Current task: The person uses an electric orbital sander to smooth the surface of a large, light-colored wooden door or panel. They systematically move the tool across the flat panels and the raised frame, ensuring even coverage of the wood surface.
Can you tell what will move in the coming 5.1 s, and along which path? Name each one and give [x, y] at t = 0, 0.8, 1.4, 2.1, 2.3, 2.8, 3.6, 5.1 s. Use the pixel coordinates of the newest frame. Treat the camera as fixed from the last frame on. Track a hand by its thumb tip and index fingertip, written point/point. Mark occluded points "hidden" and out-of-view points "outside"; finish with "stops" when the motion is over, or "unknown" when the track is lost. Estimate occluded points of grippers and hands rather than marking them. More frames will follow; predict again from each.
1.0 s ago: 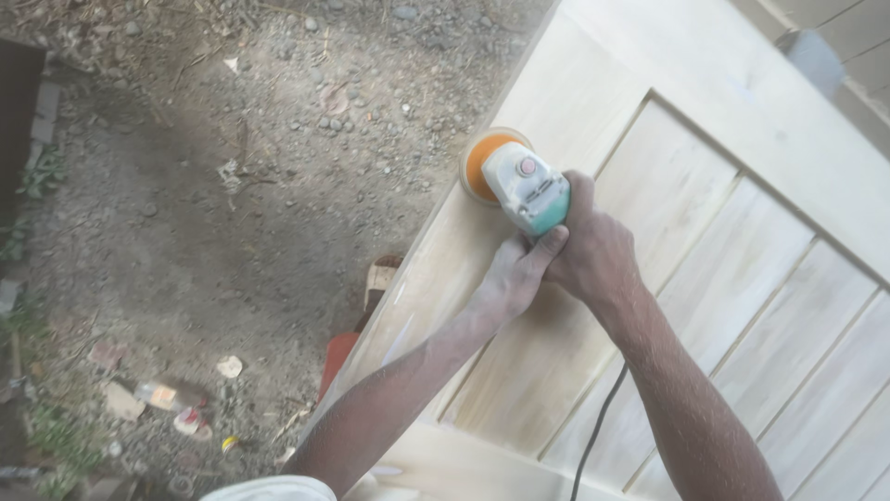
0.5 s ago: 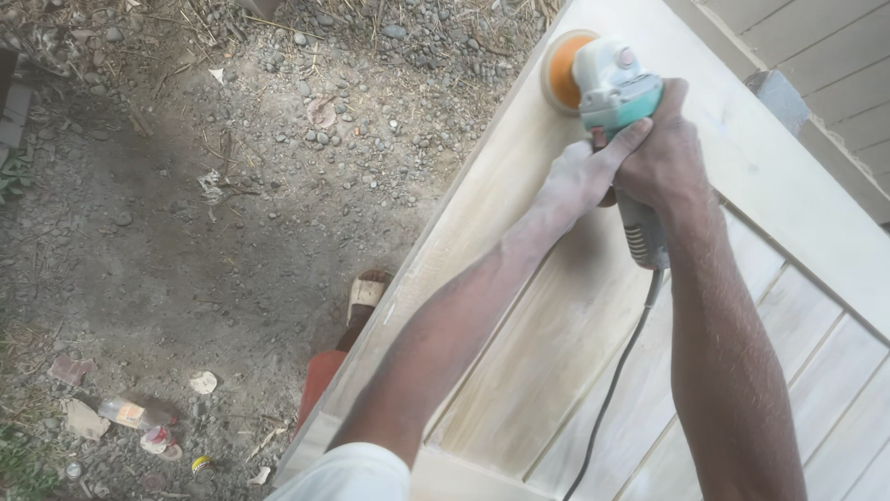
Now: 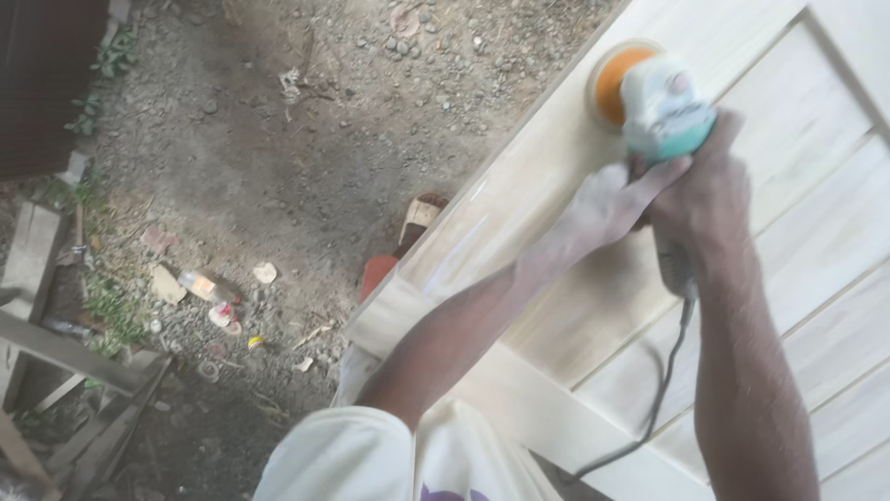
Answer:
teal and grey electric sander with orange disc: [666, 113] [470, 330] [435, 352] [469, 347] [533, 308] [470, 359] [659, 211] [616, 231]
left hand: [682, 164]/[650, 198] [495, 380]/[499, 362] [463, 401]/[472, 362] [495, 398]/[496, 387] [544, 361]/[529, 372] [491, 409]/[498, 377] [679, 268]/[660, 253] [620, 285]/[609, 260]
right hand: [632, 160]/[705, 122] [491, 380]/[509, 319] [460, 412]/[476, 341] [488, 404]/[508, 343] [524, 365]/[569, 308] [488, 411]/[512, 349] [641, 257]/[705, 215] [598, 284]/[661, 240]

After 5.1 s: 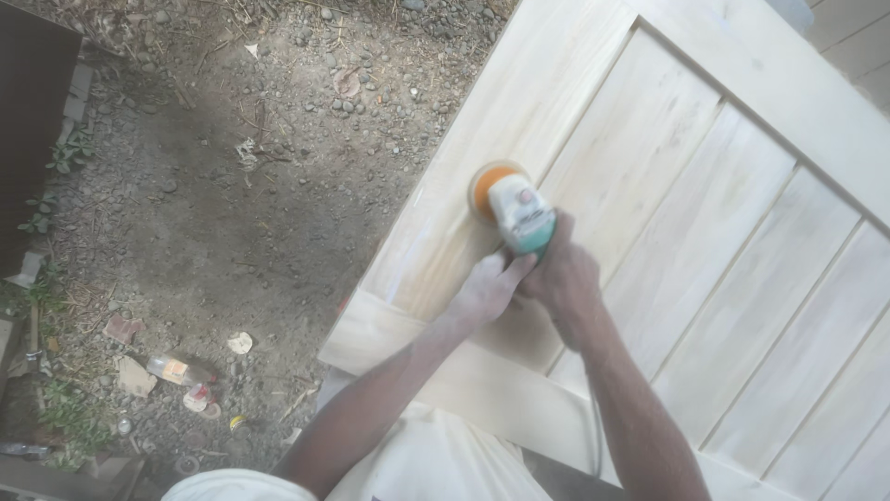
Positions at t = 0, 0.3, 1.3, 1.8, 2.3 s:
teal and grey electric sander with orange disc: [521, 213] [440, 304] [506, 275] [581, 157] [667, 35]
left hand: [531, 257]/[525, 241] [458, 348]/[461, 328] [523, 321]/[519, 325] [594, 201]/[581, 208] [677, 60]/[660, 83]
right hand: [515, 260]/[559, 214] [448, 352]/[477, 292] [521, 317]/[543, 264] [566, 204]/[618, 156] [650, 69]/[705, 34]

